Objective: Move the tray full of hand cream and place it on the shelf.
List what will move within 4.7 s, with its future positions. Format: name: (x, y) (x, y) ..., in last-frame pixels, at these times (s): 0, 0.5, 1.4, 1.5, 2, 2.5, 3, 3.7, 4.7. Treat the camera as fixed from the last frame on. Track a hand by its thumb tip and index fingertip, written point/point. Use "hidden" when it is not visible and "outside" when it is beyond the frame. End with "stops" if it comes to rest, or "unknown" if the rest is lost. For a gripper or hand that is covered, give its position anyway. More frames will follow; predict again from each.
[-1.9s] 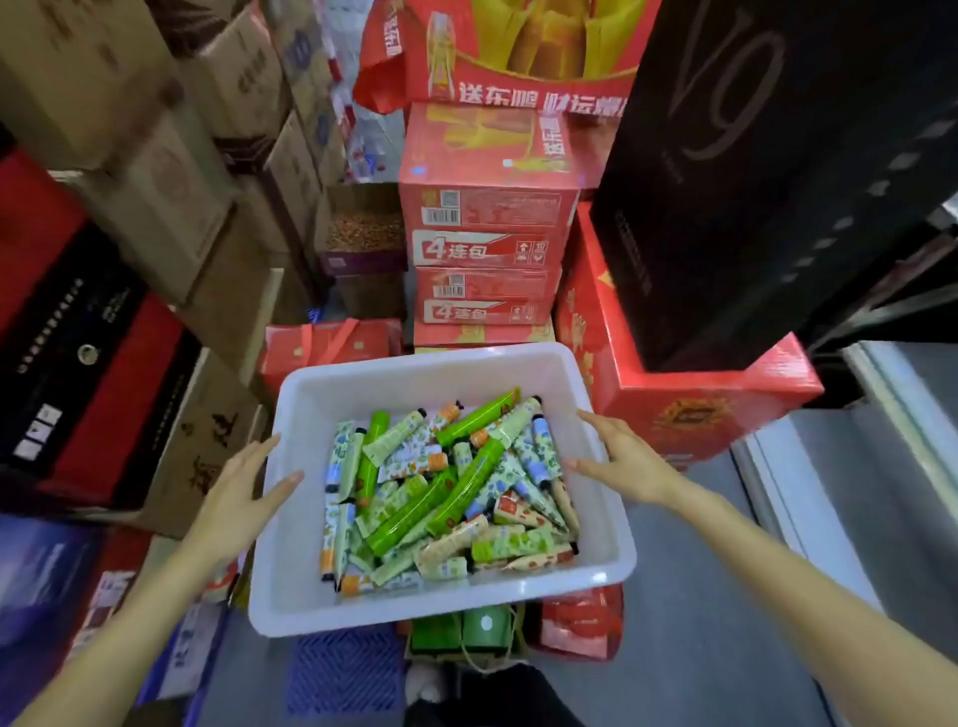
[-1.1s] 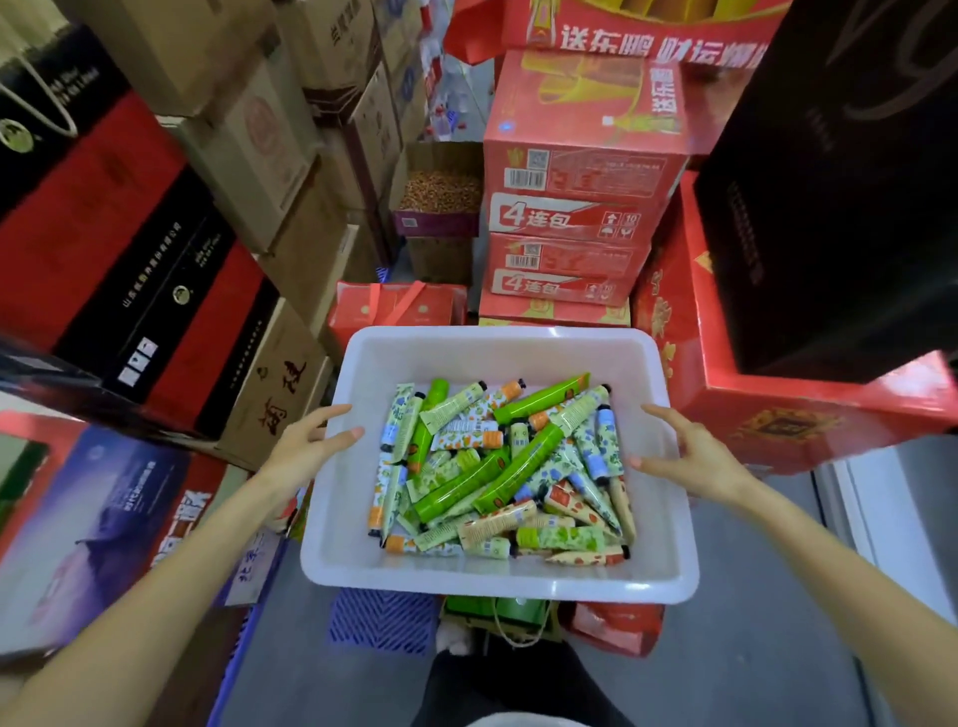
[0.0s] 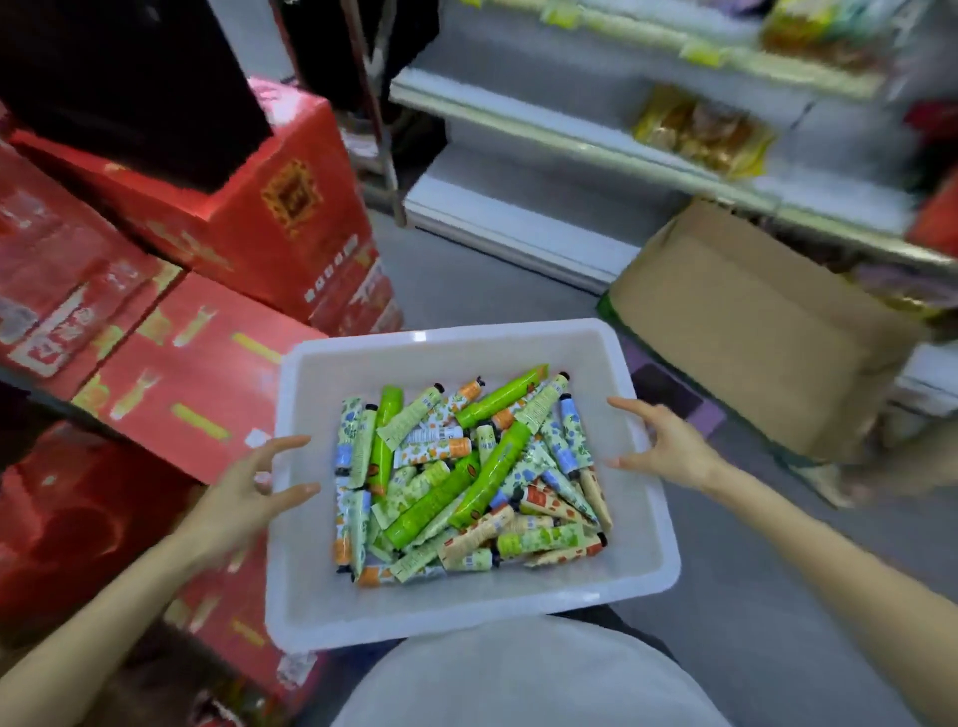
white plastic tray: (469, 480) (826, 639) outside outside outside outside outside outside outside
blue floral hand cream tube: (566, 492) outside outside outside outside outside outside outside outside
pale green floral hand cream tube: (410, 493) (760, 602) outside outside outside outside outside outside outside
orange fruit-print hand cream tube: (434, 451) (802, 583) outside outside outside outside outside outside outside
large bright green tube: (428, 504) (771, 627) outside outside outside outside outside outside outside
left hand: (323, 487)/(316, 440) (700, 534)/(709, 488) outside outside outside outside outside outside outside
right hand: (606, 461)/(607, 396) outside outside outside outside outside outside outside outside

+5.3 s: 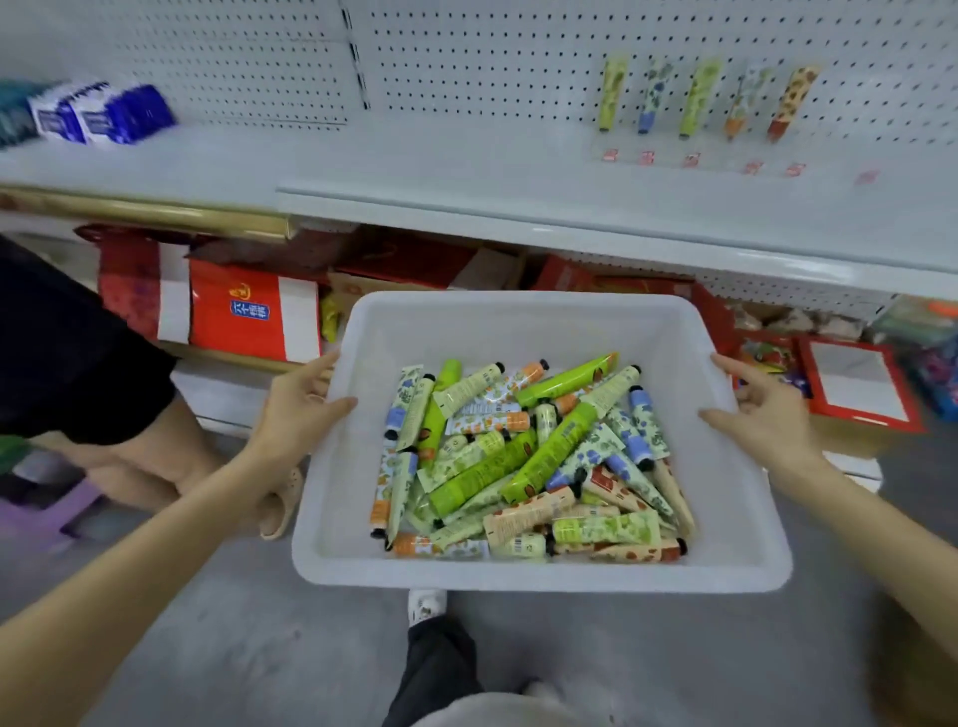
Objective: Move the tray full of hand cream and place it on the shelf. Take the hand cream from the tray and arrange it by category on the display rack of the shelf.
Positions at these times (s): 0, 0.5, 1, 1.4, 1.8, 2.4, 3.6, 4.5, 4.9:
white plastic tray: (534, 442) (408, 256) (393, 146) (428, 122) (440, 106) (428, 93) (412, 89) stops
blue floral hand cream tube: (635, 480) (532, 302) (492, 200) (519, 163) (521, 146) (507, 139) (497, 140) (497, 140) (492, 133)
pale green floral hand cream tube: (461, 460) (339, 255) (327, 127) (379, 102) (404, 85) (394, 67) (352, 55) stops
orange fruit-print hand cream tube: (488, 424) (375, 229) (357, 112) (405, 92) (425, 77) (416, 61) (377, 50) stops
large bright green tube: (479, 475) (361, 288) (352, 166) (395, 137) (411, 119) (402, 102) (380, 95) stops
left hand: (353, 393)/(339, 343) (231, 204)/(223, 162) (271, 111)/(267, 72) (324, 95)/(323, 73) (341, 82)/(337, 61) (344, 62)/(340, 43) (394, 51)/(395, 38) (426, 81)/(436, 120) (421, 67)/(416, 127)
right hand: (699, 414)/(714, 353) (599, 217)/(611, 167) (549, 142)/(561, 99) (565, 105)/(577, 78) (558, 85)/(569, 59) (549, 76)/(558, 49) (493, 77)/(508, 66) (468, 97)/(505, 128) (456, 99)/(488, 135)

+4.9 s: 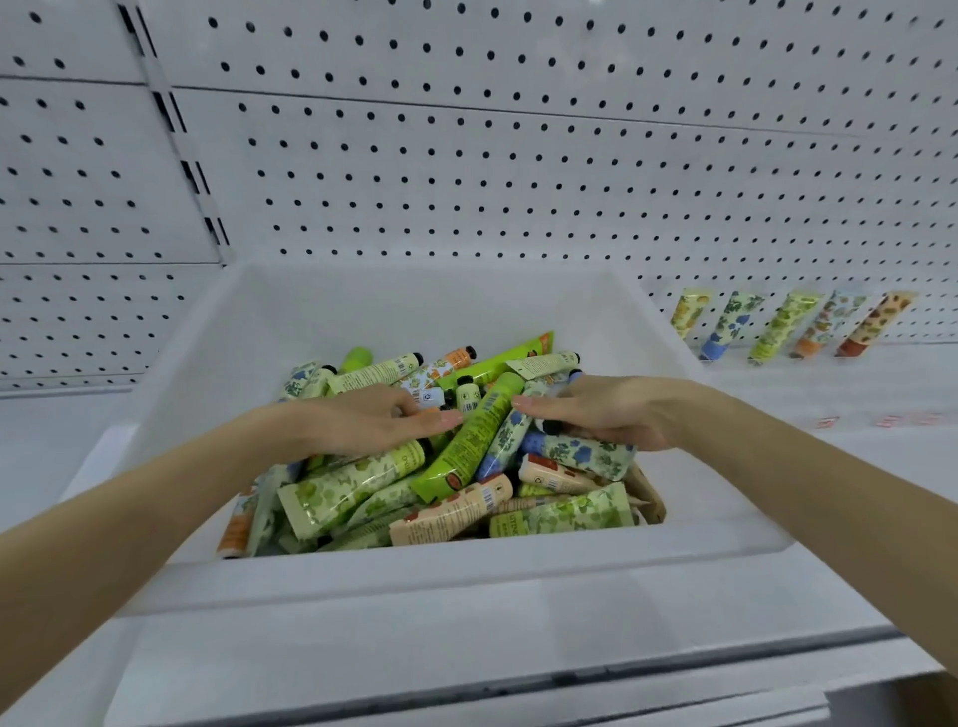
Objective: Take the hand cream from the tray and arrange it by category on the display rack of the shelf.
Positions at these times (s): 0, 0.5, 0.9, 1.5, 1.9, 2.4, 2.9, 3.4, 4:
blue floral hand cream tube: (581, 453) (571, 446) (566, 429) (362, 295) (260, 364) (259, 375) (306, 402) (298, 404) (269, 405)
pale green floral hand cream tube: (352, 487) (352, 487) (352, 487) (352, 487) (342, 482) (374, 397) (341, 344) (330, 342) (309, 355)
orange fruit-print hand cream tube: (400, 427) (400, 427) (400, 427) (400, 427) (400, 427) (400, 427) (400, 427) (400, 427) (380, 432)
left hand: (479, 407)/(416, 444) (449, 356)/(440, 407) (414, 279)/(441, 347) (354, 252)/(404, 277) (272, 296)/(317, 335) (276, 304)/(323, 331) (328, 337)/(365, 366) (345, 347)/(374, 363) (326, 352)/(347, 358)
right hand: (506, 404)/(528, 412) (520, 430)/(530, 443) (559, 399)/(547, 401) (414, 317)/(405, 322) (368, 465)/(368, 447) (382, 423)/(389, 401) (344, 334)/(372, 334) (341, 315)/(356, 315) (393, 426)/(400, 416)

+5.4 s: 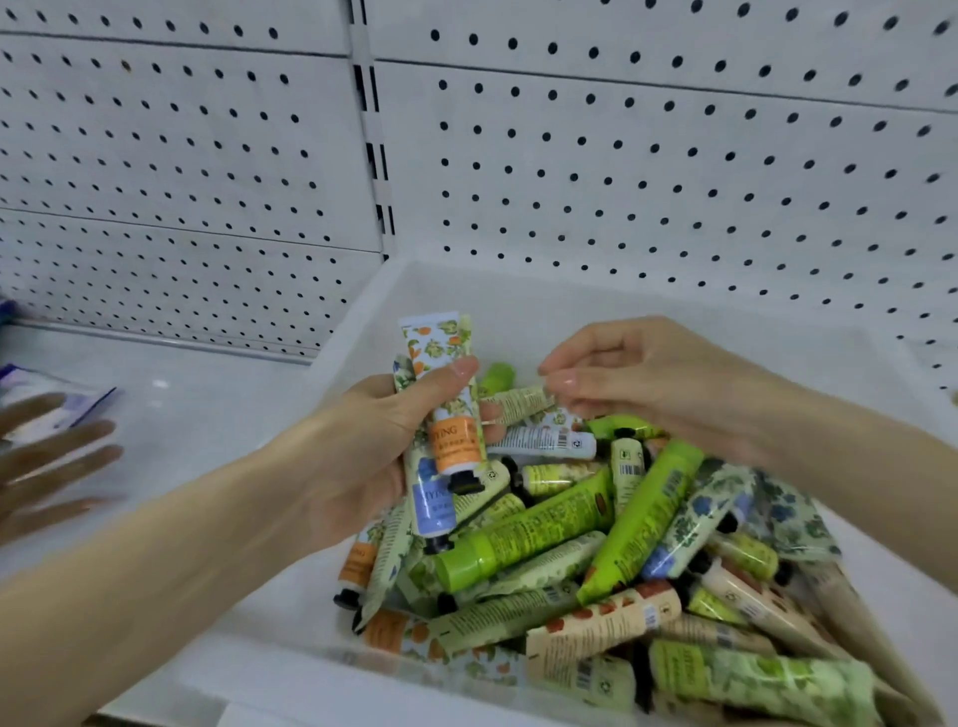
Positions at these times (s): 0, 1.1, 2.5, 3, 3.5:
blue floral hand cream tube: (424, 465) (426, 461) (404, 471) (399, 479) (395, 488)
pale green floral hand cream tube: (470, 393) hidden (433, 297) (447, 316) (462, 335)
orange fruit-print hand cream tube: (446, 397) (452, 395) (410, 393) (413, 401) (417, 410)
orange fruit-print hand cream tube: (542, 442) (561, 401) (464, 398) (464, 408) (463, 418)
large bright green tube: (527, 532) (527, 532) (527, 532) (531, 551) (579, 479)
left hand: (479, 370)/(488, 394) (480, 369)/(486, 392) (485, 388)/(479, 376) unknown
right hand: (552, 392)/(540, 383) (565, 407)/(568, 417) (559, 482)/(549, 475) (534, 535)/(533, 523) (596, 476)/(578, 466)

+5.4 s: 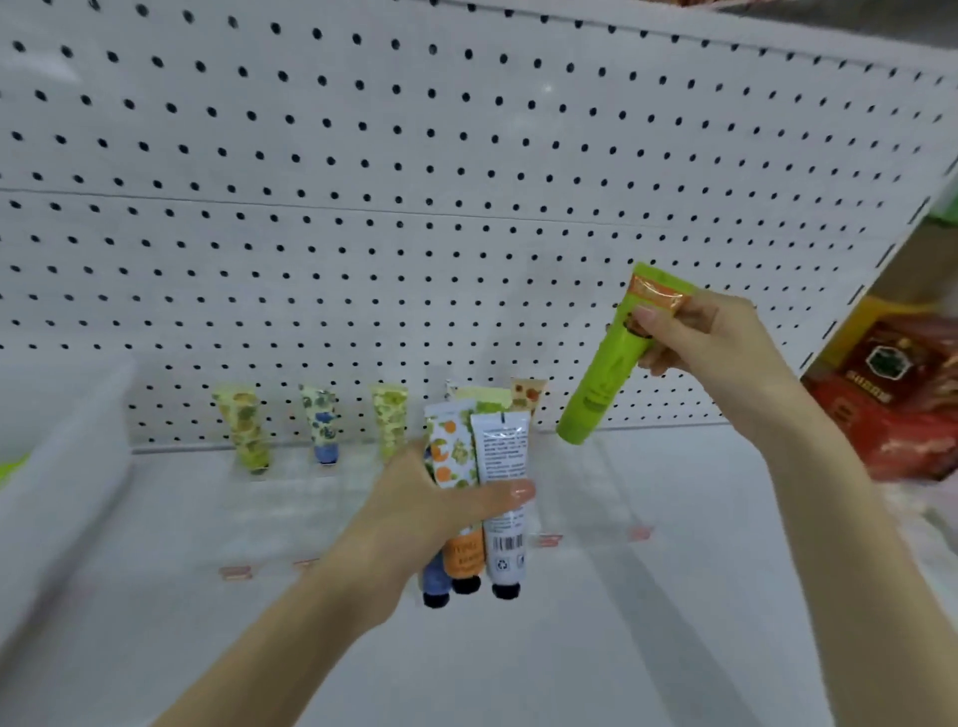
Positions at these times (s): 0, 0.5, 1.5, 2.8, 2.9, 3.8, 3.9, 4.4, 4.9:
blue floral hand cream tube: (434, 562) (476, 486) (494, 444) (487, 434) (487, 435) (325, 439) (299, 474) (270, 601) (298, 658)
pale green floral hand cream tube: (484, 399) (512, 360) (539, 333) (535, 362) (535, 363) (340, 354) (315, 383) (313, 483) (336, 535)
orange fruit-print hand cream tube: (457, 492) (486, 430) (513, 396) (505, 383) (506, 383) (309, 367) (283, 401) (277, 510) (305, 561)
orange fruit-print hand cream tube: (504, 499) (525, 432) (546, 403) (572, 359) (574, 357) (500, 361) (486, 371) (498, 386) (478, 413)
large bright green tube: (621, 354) (631, 362) (611, 393) (606, 400) stops
left hand: (533, 473)/(496, 438) (541, 427)/(532, 423) (569, 402)/(563, 387) (570, 398)/(561, 376) (564, 394)/(562, 373) (356, 346)/(365, 341) (333, 378)/(341, 373) (338, 493)/(345, 472) (356, 555)/(371, 534)
right hand: (634, 311)/(631, 322) (644, 329)/(637, 333) (625, 354)/(621, 352) (567, 320)/(573, 321) (557, 330)/(574, 317) (502, 344)/(500, 344) (489, 355)/(488, 356) (496, 370)/(506, 365) (480, 399)/(496, 388)

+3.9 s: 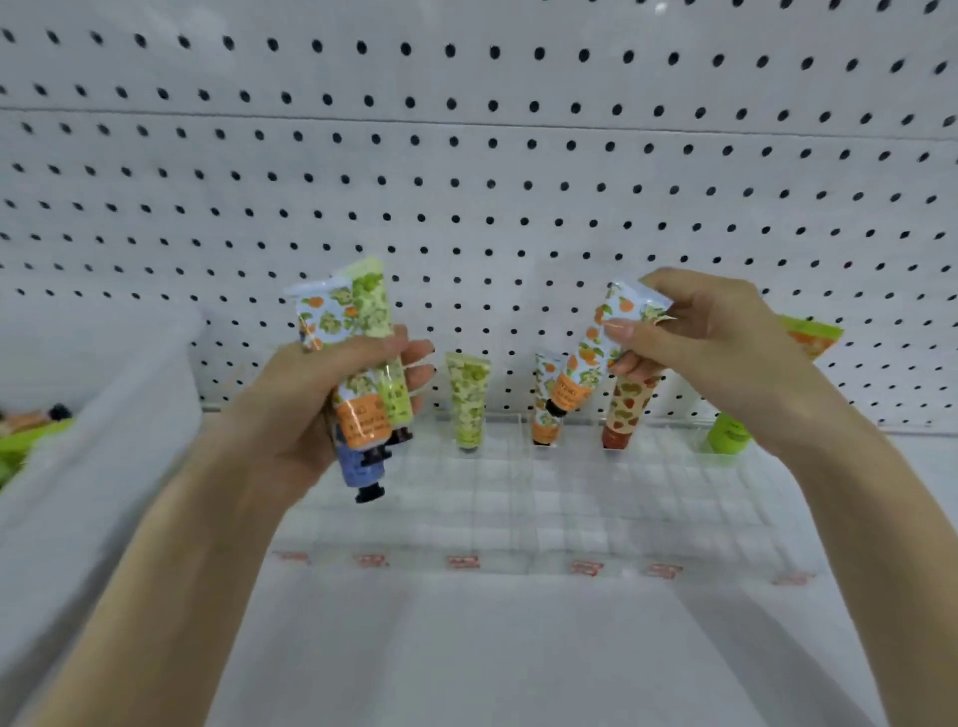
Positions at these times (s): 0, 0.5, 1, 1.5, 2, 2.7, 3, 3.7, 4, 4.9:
blue floral hand cream tube: (359, 457) (317, 615) (346, 693) outside outside outside outside (435, 646) (405, 639) (395, 617)
pale green floral hand cream tube: (383, 348) (374, 472) (399, 543) (402, 572) (485, 626) (611, 623) (634, 634) (529, 509) (531, 452) (508, 368)
orange fruit-print hand cream tube: (344, 367) (331, 502) (360, 569) (355, 601) (432, 652) (567, 638) (588, 652) (452, 552) (421, 545) (402, 529)
orange fruit-print hand cream tube: (602, 345) (617, 366) (581, 397) (577, 409) (588, 406) stops
left hand: (404, 343)/(414, 336) (402, 490)/(413, 462) (421, 579)/(441, 543) (414, 600)/(446, 562) (525, 654)/(523, 606) (640, 622)/(633, 580) (671, 647)/(677, 613) (515, 559)/(531, 522) (491, 547)/(498, 506) (453, 521)/(470, 485)
right hand: (605, 323)/(603, 324) (613, 343)/(628, 338) (582, 380)/(607, 368) (588, 390)/(618, 381) (577, 444)/(552, 422) (594, 567)/(588, 549) (598, 533)/(602, 569) (559, 446)/(548, 459) (536, 392)/(528, 384) (505, 348)/(509, 340)

